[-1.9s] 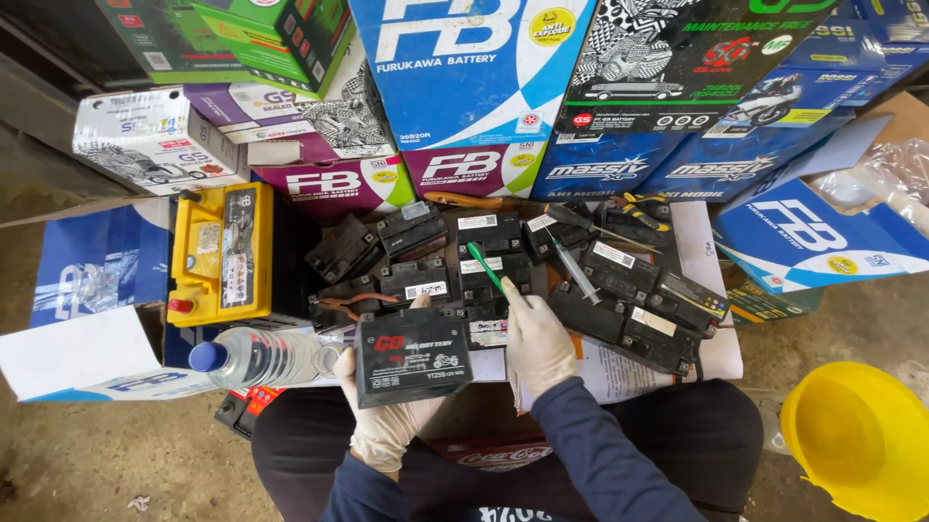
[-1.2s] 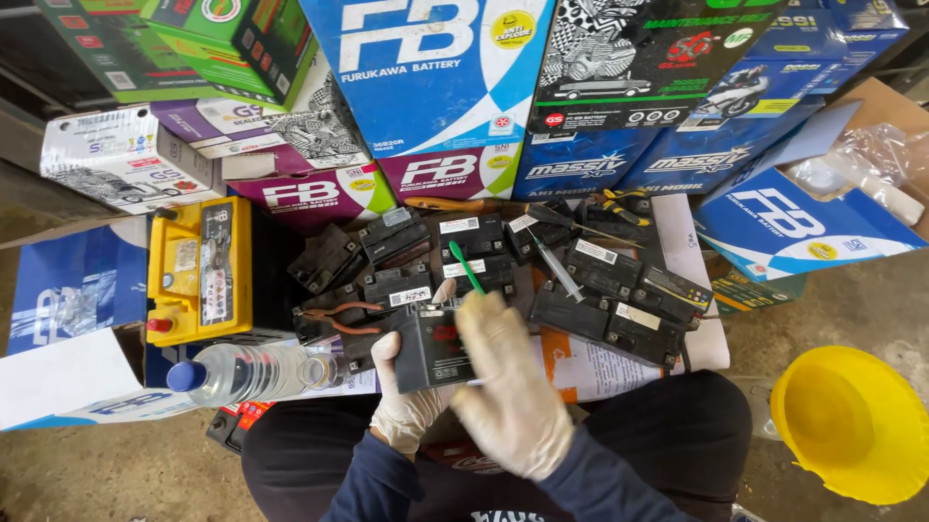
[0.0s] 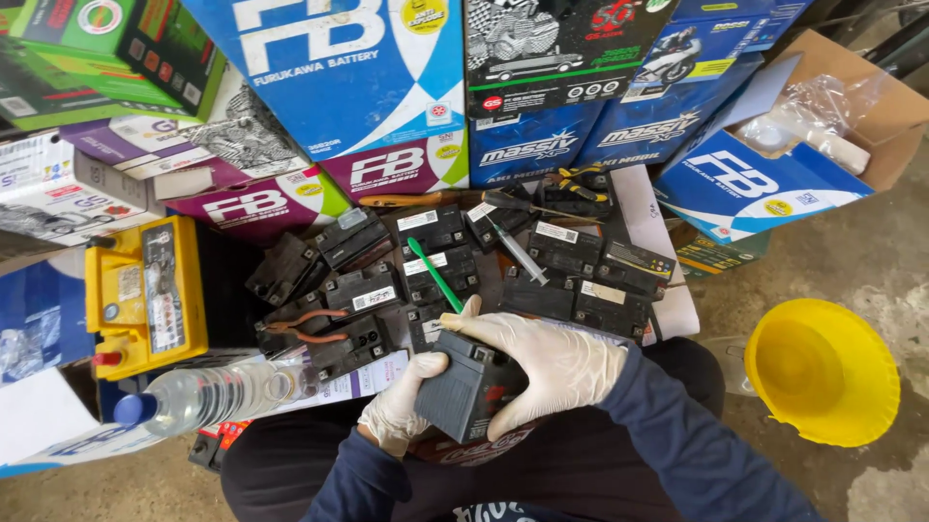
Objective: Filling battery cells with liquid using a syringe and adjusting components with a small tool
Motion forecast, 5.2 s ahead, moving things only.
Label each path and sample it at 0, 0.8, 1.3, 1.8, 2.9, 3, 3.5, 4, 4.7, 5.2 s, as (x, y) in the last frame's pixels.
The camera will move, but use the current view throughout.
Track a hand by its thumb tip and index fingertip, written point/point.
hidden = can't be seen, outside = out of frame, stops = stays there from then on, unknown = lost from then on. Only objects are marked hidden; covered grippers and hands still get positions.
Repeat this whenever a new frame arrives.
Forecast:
black battery with red GD logo: (472, 386) (676, 186) (635, 195) (621, 199) (642, 206) stops
green toothbrush: (437, 277) (437, 277) (437, 277) (437, 277) (437, 281) (449, 293) (497, 338) (478, 356) (394, 279) (387, 304)
black battery with yellow-striped label: (636, 270) (636, 270) (636, 270) (636, 270) (636, 270) (636, 270) (636, 270) (636, 270) (616, 262) (610, 259)
left hand: (438, 348)/(473, 305) (494, 343)/(506, 317) (432, 365)/(444, 346) (422, 355)/(438, 343) (430, 406)/(439, 387) (437, 395)/(445, 376) (504, 335)/(528, 333) (484, 353)/(507, 355) (404, 303)/(394, 271) (393, 327)/(386, 302)
right hand: (489, 441)/(443, 321) (632, 208)/(703, 166) (613, 221)/(663, 175) (609, 225)/(639, 171) (452, 312)/(453, 289) (461, 323)/(463, 299) (543, 370)/(541, 344) (595, 287)/(611, 236) stops

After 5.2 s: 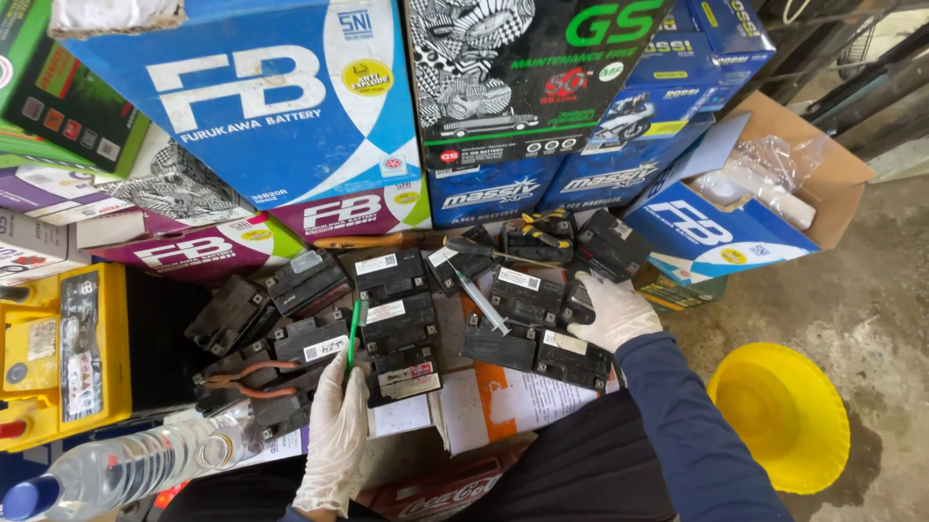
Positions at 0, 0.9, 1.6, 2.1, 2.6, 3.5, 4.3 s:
green toothbrush: (351, 345) (367, 345) (345, 375) (299, 428) (319, 415) (412, 362) (412, 337)
black battery with yellow-striped label: (582, 300) (583, 303) (530, 309) (374, 322) (359, 329) (380, 330) (379, 328)
left hand: (357, 373)/(350, 344) (370, 367)/(375, 342) (347, 391)/(358, 361) (306, 439)/(312, 418) (329, 424)/(333, 405) (385, 364)/(350, 295) (384, 361)/(357, 290)
right hand: (571, 327)/(580, 271) (575, 332)/(575, 274) (523, 348)/(526, 293) (393, 356)/(364, 292) (375, 393)/(367, 305) (438, 397)/(426, 366) (438, 373)/(422, 344)

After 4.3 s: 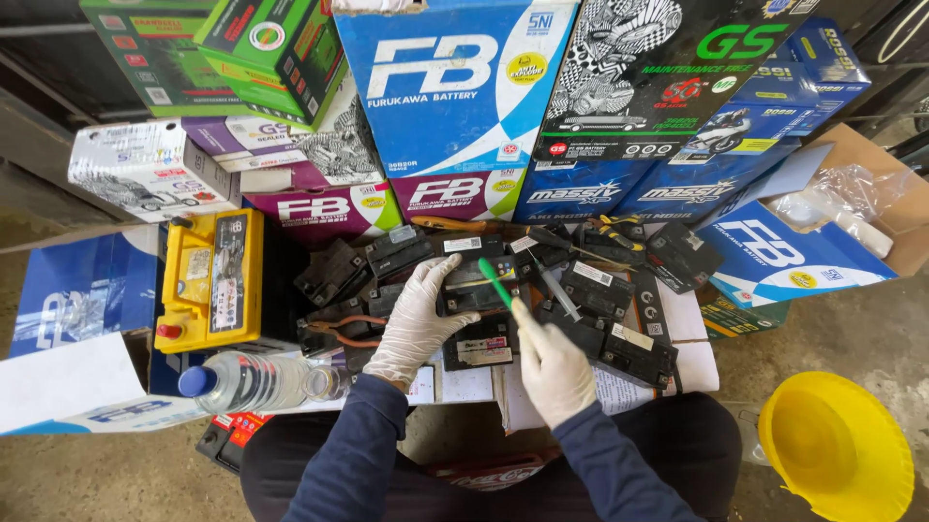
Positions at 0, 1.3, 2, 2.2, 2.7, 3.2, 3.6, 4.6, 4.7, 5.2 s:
green toothbrush: (507, 297) (495, 296) (488, 330) (491, 335) (487, 341) (508, 342) (483, 333) (490, 330) (508, 327) (502, 334)
right hand: (526, 332)/(515, 304) (508, 335)/(505, 306) (502, 367)/(498, 338) (507, 369)/(502, 340) (507, 381)/(501, 350) (530, 374)/(520, 349) (519, 356)/(503, 340) (528, 346)/(514, 335) (549, 344)/(532, 332) (543, 351)/(526, 339)

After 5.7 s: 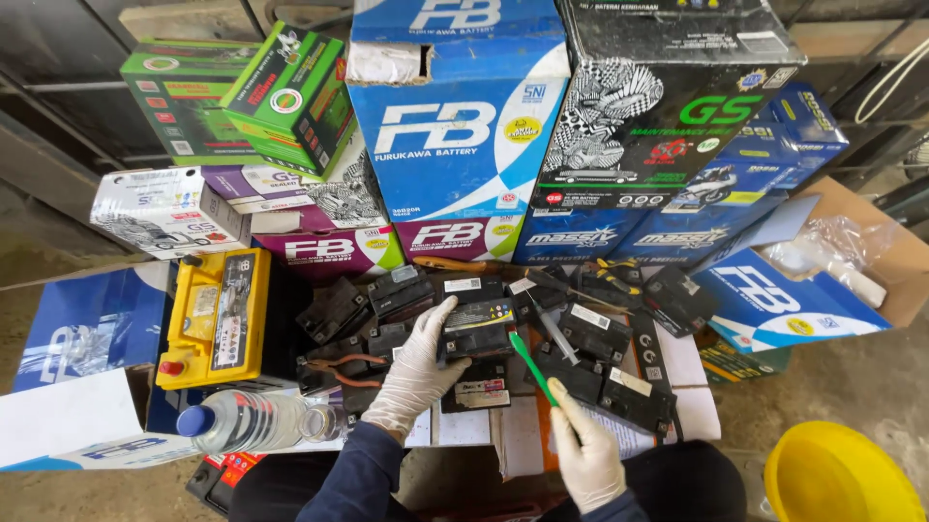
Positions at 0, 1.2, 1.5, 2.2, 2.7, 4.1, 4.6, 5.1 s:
green toothbrush: (539, 377) (509, 353) (509, 361) (514, 363) (507, 348) (518, 356) (524, 352) (522, 340)
black battery with yellow-striped label: (479, 328) (479, 327) (478, 325) (476, 324) (477, 334) (483, 327) (499, 335) (498, 331)
left hand: (464, 364)/(452, 299) (462, 352)/(459, 309) (463, 351)/(459, 309) (463, 351)/(459, 307) (462, 350)/(458, 303) (465, 352)/(464, 301) (503, 296)/(495, 291) (505, 294)/(485, 313)
right hand: (553, 415)/(550, 385) (525, 394)/(515, 354) (527, 394)/(522, 363) (531, 401)/(521, 364) (525, 386)/(514, 348) (533, 388)/(525, 351) (537, 390)/(531, 352) (529, 370)/(527, 337)

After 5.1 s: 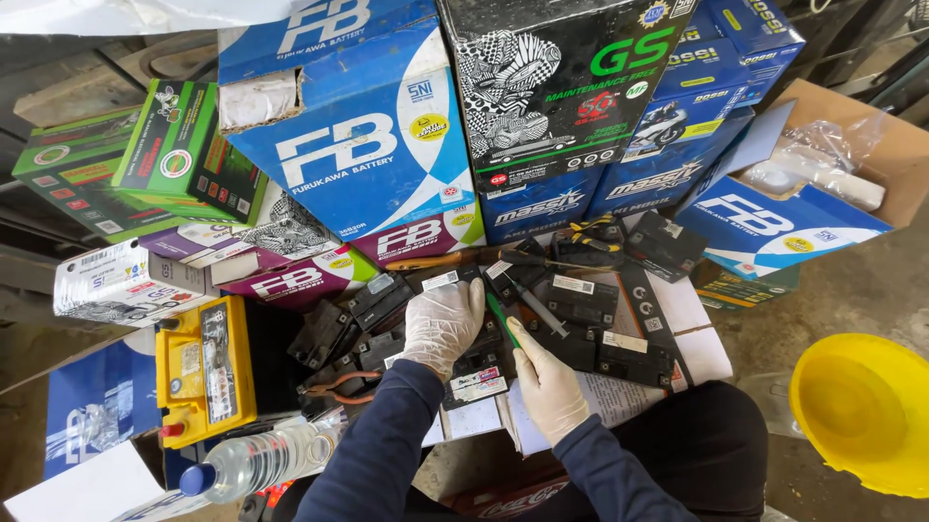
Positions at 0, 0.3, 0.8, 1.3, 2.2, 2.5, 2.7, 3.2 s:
green toothbrush: (507, 326) (516, 343) (515, 342) (503, 314) (512, 330) (505, 314) stops
left hand: (481, 284)/(467, 306) (479, 281)/(469, 295) (480, 284)/(471, 296) (482, 283)/(475, 289) (482, 282)/(475, 267) stops
right hand: (520, 355)/(511, 322) (531, 369)/(521, 337) (524, 361)/(517, 334) (517, 342)/(510, 315) (523, 356)/(516, 330) (518, 339)/(512, 313) (520, 340)/(514, 312) (517, 330)/(512, 302)

